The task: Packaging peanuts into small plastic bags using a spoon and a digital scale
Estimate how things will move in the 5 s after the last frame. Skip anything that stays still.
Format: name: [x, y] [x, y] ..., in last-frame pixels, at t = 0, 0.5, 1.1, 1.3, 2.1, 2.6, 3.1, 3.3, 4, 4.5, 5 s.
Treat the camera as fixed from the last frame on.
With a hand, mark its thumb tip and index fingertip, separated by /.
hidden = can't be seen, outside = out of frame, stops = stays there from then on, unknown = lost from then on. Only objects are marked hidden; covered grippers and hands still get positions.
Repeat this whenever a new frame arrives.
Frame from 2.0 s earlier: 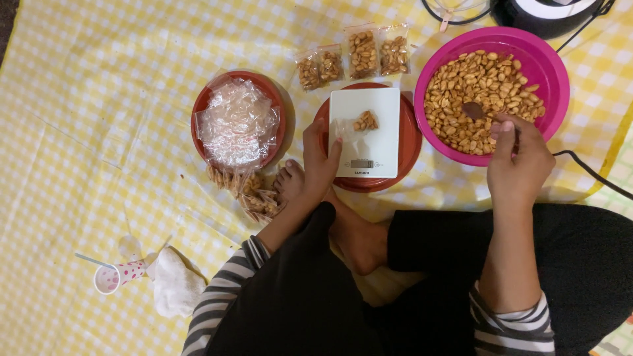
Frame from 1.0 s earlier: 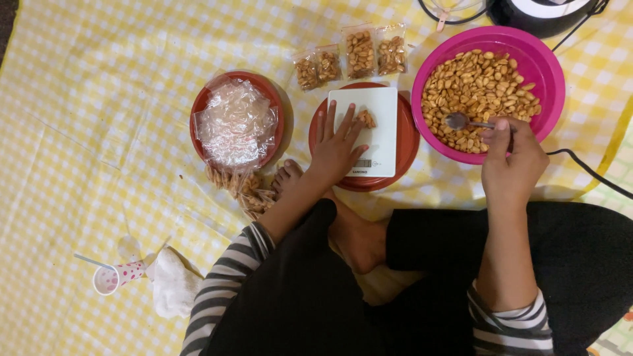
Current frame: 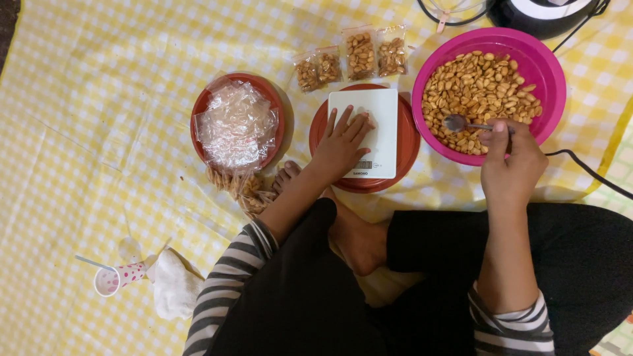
metal spoon: [480, 127] [480, 127] [478, 128] [478, 128] [478, 129] [461, 133] [436, 148] [434, 149] [426, 156] [418, 159] [427, 161]
small clear bag of peanuts: [364, 123] [363, 123] [354, 126] [354, 126] [355, 126] [361, 156] [368, 177] [368, 178] [370, 178] [376, 178] [379, 181]
left hand: [367, 150]/[368, 121] [366, 148]/[361, 117] [343, 138]/[333, 112] [344, 139]/[332, 115] [346, 142]/[345, 122] [362, 137]/[362, 132] [381, 158]/[388, 146] [381, 155]/[390, 145] [383, 148]/[400, 147] [387, 151]/[403, 145] [373, 183]/[400, 152]
right hand: [500, 123]/[496, 123] [502, 123]/[496, 123] [499, 124]/[495, 125] [499, 124]/[494, 124] [500, 127]/[493, 125] [502, 128]/[484, 128] [472, 138]/[453, 140] [467, 139]/[448, 142] [453, 142]/[437, 148] [433, 148]/[424, 154] [453, 140]/[436, 154]

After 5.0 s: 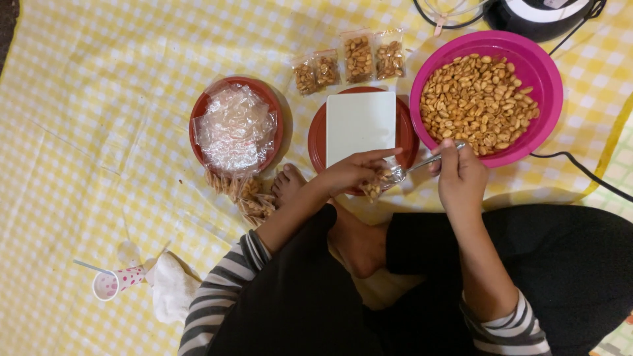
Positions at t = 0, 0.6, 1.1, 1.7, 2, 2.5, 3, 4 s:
metal spoon: [425, 162] [431, 162] [426, 162] [427, 158] [429, 154] [440, 150] [500, 117] [488, 119]
small clear bag of peanuts: [378, 182] [382, 180] [386, 180] [386, 182] [387, 181] [388, 175] [370, 150] [358, 141]
left hand: [371, 184]/[398, 153] [383, 179]/[393, 151] [387, 183]/[394, 151] [387, 182]/[396, 150] [385, 180]/[395, 151] [386, 175]/[393, 152] [371, 148]/[371, 147] [342, 145]/[339, 147]
right hand: [450, 142]/[433, 156] [450, 152]/[435, 158] [441, 152]/[430, 157] [456, 141]/[438, 151] [460, 136]/[439, 145] [480, 132]/[456, 139] [526, 127]/[516, 121] [500, 130]/[501, 124]

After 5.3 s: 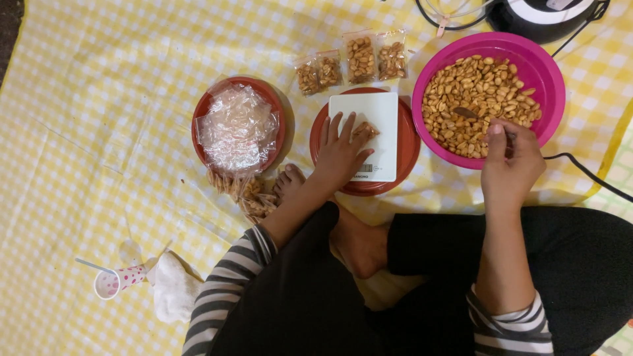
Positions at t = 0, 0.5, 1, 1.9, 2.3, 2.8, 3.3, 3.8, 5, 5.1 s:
metal spoon: [486, 121] [486, 120] [487, 119] [488, 118] [485, 117] [392, 156] [382, 158] [416, 141] [480, 123] [486, 118]
small clear bag of peanuts: [363, 133] [361, 136] [361, 137] [361, 137] [362, 134] [366, 140] [374, 146] [380, 143] [374, 132] [367, 126]
left hand: [370, 150]/[367, 130] [365, 149]/[360, 124] [357, 146]/[344, 121] [356, 161]/[346, 131] [353, 154]/[351, 125] [370, 148]/[368, 120] [376, 158]/[380, 125] [379, 153]/[377, 138] [371, 136]/[368, 133] [368, 129]/[365, 125]
right hand: [498, 128]/[499, 123] [498, 126]/[498, 123] [502, 128]/[502, 123] [503, 127]/[500, 120] [501, 126]/[498, 119] [409, 162]/[399, 163] [382, 168]/[379, 159] [444, 142]/[431, 138] [515, 129]/[501, 122] [509, 129]/[502, 118]

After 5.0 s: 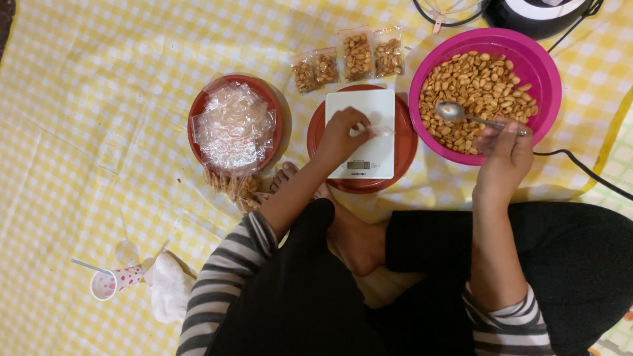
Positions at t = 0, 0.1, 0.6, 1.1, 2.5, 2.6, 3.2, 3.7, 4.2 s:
left hand: [371, 134]/[367, 131] [368, 127]/[364, 123] [329, 137]/[346, 117] [340, 134]/[339, 119] [374, 146]/[367, 117] [376, 146]/[365, 118] [370, 153]/[364, 121] [363, 153]/[348, 109] [353, 136]/[333, 114]
right hand: [515, 127]/[501, 120] [509, 127]/[502, 116] [495, 129]/[493, 116] [493, 128]/[491, 118] stops

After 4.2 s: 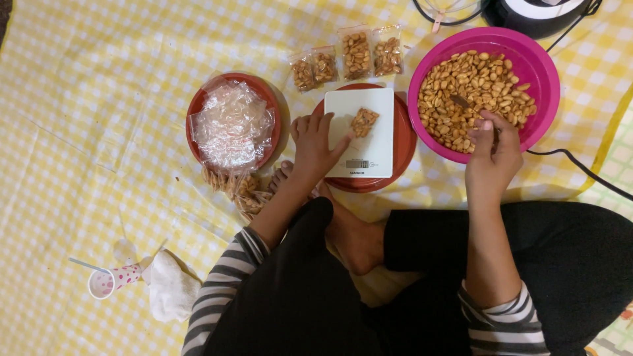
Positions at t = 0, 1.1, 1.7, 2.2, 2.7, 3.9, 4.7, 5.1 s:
metal spoon: [479, 115] [450, 130] stops
small clear bag of peanuts: [362, 125] [374, 155] [376, 168] [380, 168] [380, 168] [379, 171] [395, 166] [385, 163]
left hand: [351, 137]/[331, 115] [375, 152]/[374, 145] [378, 171]/[373, 166] [377, 164]/[376, 159] [378, 161]/[379, 156] [384, 167]/[384, 163] [379, 167]/[379, 159] [379, 168]/[377, 150]
right hand: [487, 124]/[485, 115] [373, 170]/[387, 143] [382, 170]/[387, 162] [391, 167]/[390, 160] [392, 165]/[392, 155] [392, 166]/[392, 162] [411, 156]/[410, 154] [386, 175]/[390, 162]

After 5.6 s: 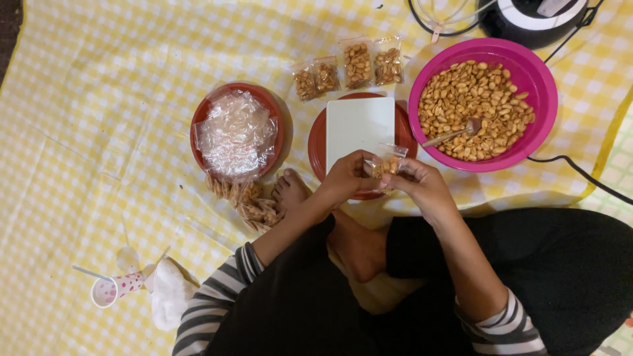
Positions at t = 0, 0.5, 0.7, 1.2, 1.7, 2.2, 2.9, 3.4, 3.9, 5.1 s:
small clear bag of peanuts: [388, 165] [389, 161] [392, 157] [375, 124] [306, 58] [309, 53] [298, 51] [296, 59] [300, 69] [300, 69]
left hand: [384, 186]/[380, 162] [384, 182]/[381, 163] [384, 177]/[382, 161] [365, 142]/[363, 131] [310, 71]/[304, 60] [313, 65]/[306, 52] [320, 64]/[315, 55] [326, 70]/[321, 56] [314, 98]/[309, 85] [255, 186]/[253, 177]
right hand: [381, 178]/[386, 167] [382, 176]/[387, 158] [383, 173]/[393, 150] [387, 166]/[395, 139] [380, 169]/[380, 150] [380, 166]/[377, 151] [383, 164]/[378, 149] [385, 161]/[380, 148] [395, 158]/[385, 159] [414, 168]/[411, 155]

